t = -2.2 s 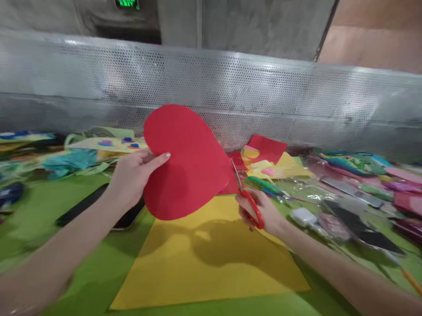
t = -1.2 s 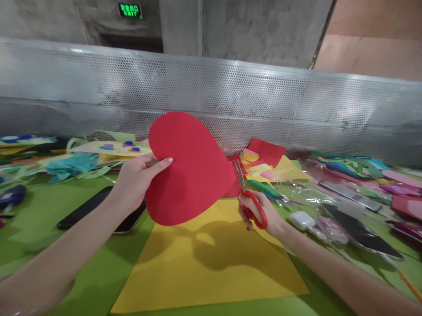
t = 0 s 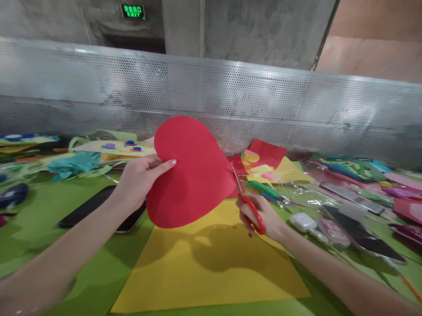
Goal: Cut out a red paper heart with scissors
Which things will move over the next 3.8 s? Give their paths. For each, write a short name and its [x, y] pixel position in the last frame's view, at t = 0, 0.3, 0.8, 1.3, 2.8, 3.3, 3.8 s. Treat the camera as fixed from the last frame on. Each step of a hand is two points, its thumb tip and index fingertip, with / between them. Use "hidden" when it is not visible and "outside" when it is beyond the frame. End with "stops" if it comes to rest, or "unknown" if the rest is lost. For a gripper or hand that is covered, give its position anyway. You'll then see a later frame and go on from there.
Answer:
red paper heart: [190, 173] [189, 172] [190, 173] [189, 173] [191, 176] [195, 182] [194, 182]
left hand: [177, 160]/[177, 157] [176, 160]/[176, 157] [177, 160]/[176, 157] [176, 160]/[175, 156] [179, 162]/[178, 160] [182, 166]/[183, 163] [183, 166]/[183, 165]

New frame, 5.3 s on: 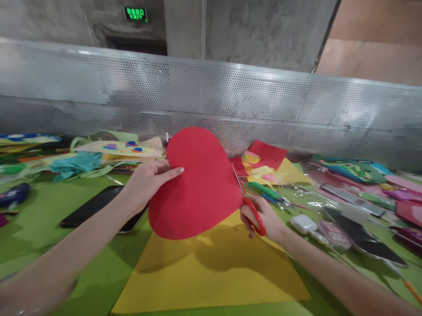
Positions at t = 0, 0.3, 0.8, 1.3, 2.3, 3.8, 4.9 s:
red paper heart: [196, 185] [195, 184] [195, 183] [195, 208] [199, 205] [223, 193] [209, 180]
red-handled scissors: [248, 202] [247, 201] [247, 201] [260, 191] [246, 205] [270, 184] [267, 184]
left hand: [185, 168]/[185, 167] [184, 168]/[185, 167] [185, 168]/[185, 167] [192, 185]/[189, 190] [190, 176]/[193, 179] [181, 164]/[190, 174] [185, 175]/[183, 176]
right hand: [238, 208]/[244, 213] [237, 209]/[243, 213] [236, 208]/[241, 213] [251, 184]/[255, 199] [236, 211]/[239, 213] [251, 182]/[258, 188] [258, 189]/[266, 194]

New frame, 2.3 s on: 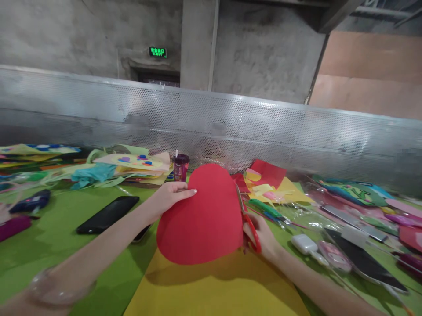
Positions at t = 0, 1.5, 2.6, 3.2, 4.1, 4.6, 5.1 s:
red paper heart: [204, 218] [226, 207] [213, 195] [214, 199] [213, 200] [208, 197] [206, 197]
red-handled scissors: [247, 220] [268, 200] [266, 201] [264, 205] [263, 206] [260, 208] [257, 211]
left hand: [198, 190]/[199, 193] [190, 179]/[196, 189] [192, 189]/[189, 190] [193, 191]/[191, 191] [193, 191]/[190, 190] [187, 187]/[186, 186] [182, 183]/[183, 183]
right hand: [237, 225]/[240, 228] [251, 198]/[258, 204] [257, 206]/[265, 211] [262, 214]/[267, 214] [258, 213]/[262, 216] [255, 215]/[259, 218] [251, 217]/[258, 221]

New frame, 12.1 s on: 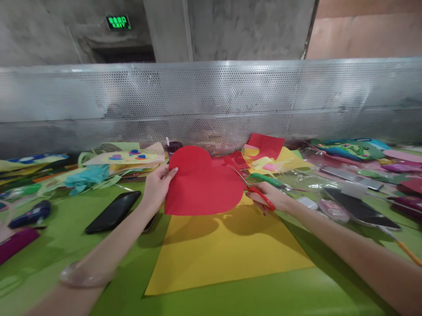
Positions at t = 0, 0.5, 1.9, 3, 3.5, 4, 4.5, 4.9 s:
red paper heart: [200, 182] [199, 183] [202, 185] [201, 186] [198, 188] [200, 193] stops

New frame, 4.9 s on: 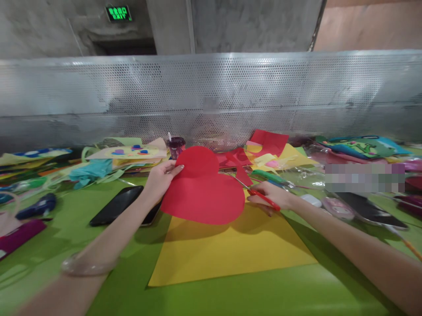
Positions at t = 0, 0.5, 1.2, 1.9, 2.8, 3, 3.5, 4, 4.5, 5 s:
red paper heart: [203, 187] [202, 188] [202, 189] [201, 190] [213, 171] [215, 172] [217, 172] [216, 170] [233, 162] [206, 177]
red-handled scissors: [256, 193] [255, 194] [255, 194] [255, 195] [263, 173] [267, 172] [267, 173] [265, 171] [270, 184] [249, 208]
left hand: [185, 165]/[184, 165] [185, 166]/[185, 166] [186, 166]/[185, 166] [186, 166]/[184, 166] [187, 164]/[187, 164] [188, 166]/[188, 167] [190, 168]/[189, 169] [191, 169]/[185, 172] [186, 163]/[202, 170] [197, 172]/[199, 167]
right hand: [248, 201]/[260, 204] [247, 201]/[261, 205] [246, 200]/[261, 204] [248, 201]/[261, 204] [254, 170]/[258, 181] [257, 167]/[258, 179] [258, 167]/[255, 181] [252, 169]/[253, 178] [258, 181]/[258, 180] [243, 203]/[252, 206]

